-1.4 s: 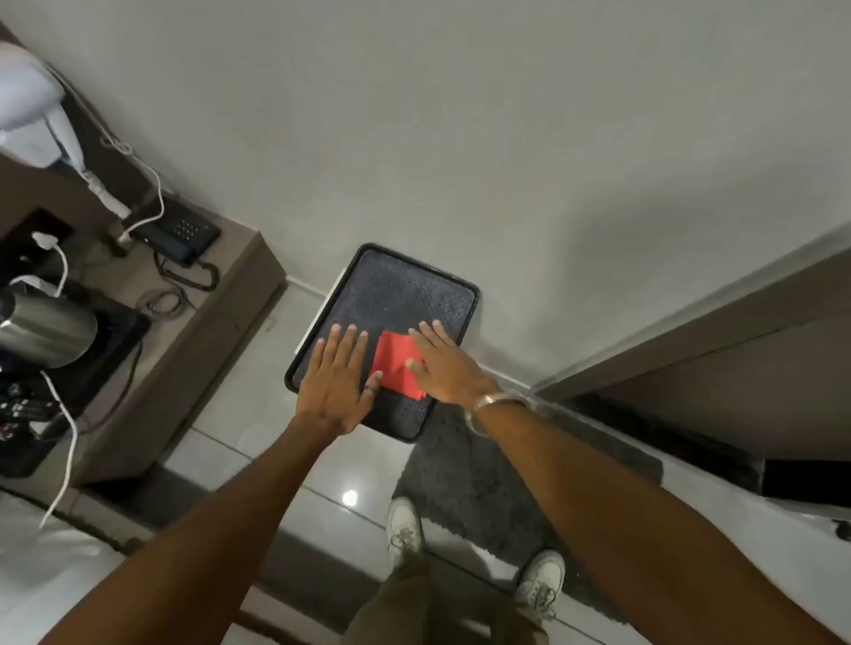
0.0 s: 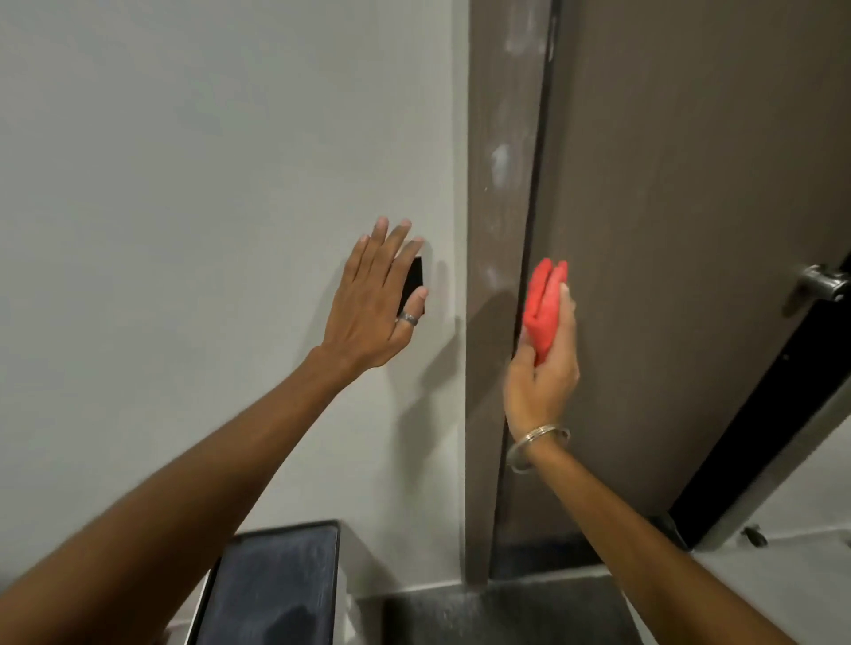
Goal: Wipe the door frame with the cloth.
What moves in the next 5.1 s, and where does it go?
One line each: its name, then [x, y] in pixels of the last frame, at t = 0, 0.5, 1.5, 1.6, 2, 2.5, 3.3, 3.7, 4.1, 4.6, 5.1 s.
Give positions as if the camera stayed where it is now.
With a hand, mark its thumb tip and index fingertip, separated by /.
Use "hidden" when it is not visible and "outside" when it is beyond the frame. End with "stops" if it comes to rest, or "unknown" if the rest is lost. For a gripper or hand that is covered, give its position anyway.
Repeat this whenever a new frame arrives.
folded red cloth: [544, 309] [491, 271] [498, 246] [505, 147] [505, 149] [508, 85] [511, 77] outside outside outside outside
left hand: [417, 286]/[410, 237] [419, 137]/[399, 68] [423, 118]/[405, 43] [426, 117]/[407, 40] [428, 121]/[406, 40] [428, 126]/[406, 46] [416, 107]/[388, 27] outside outside outside outside
right hand: [527, 333]/[563, 284] [461, 291]/[471, 242] [460, 260]/[474, 206] [462, 184]/[480, 116] [456, 182]/[482, 118] [456, 128]/[487, 45] [459, 113]/[487, 30] outside outside outside outside

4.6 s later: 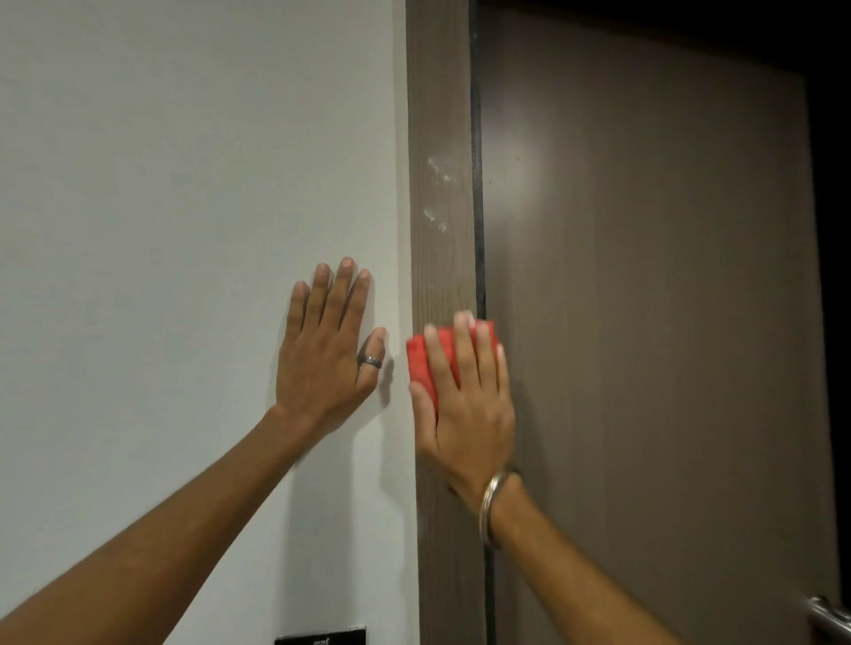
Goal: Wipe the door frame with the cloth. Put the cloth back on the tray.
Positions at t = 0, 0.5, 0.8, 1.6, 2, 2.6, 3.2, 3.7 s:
folded red cloth: [452, 364] [453, 303] [447, 161] [442, 48] outside [442, 45] [463, 451] outside
left hand: [374, 330]/[353, 272] [383, 326]/[361, 268] [378, 238]/[355, 178] [381, 206]/[359, 144] [381, 202]/[358, 145] [382, 213]/[357, 151] [379, 485]/[361, 432] outside
right hand: [416, 380]/[439, 324] [416, 305]/[444, 252] [410, 174]/[433, 120] [412, 59]/[434, 14] outside [412, 53]/[435, 8] [441, 472]/[455, 406] outside

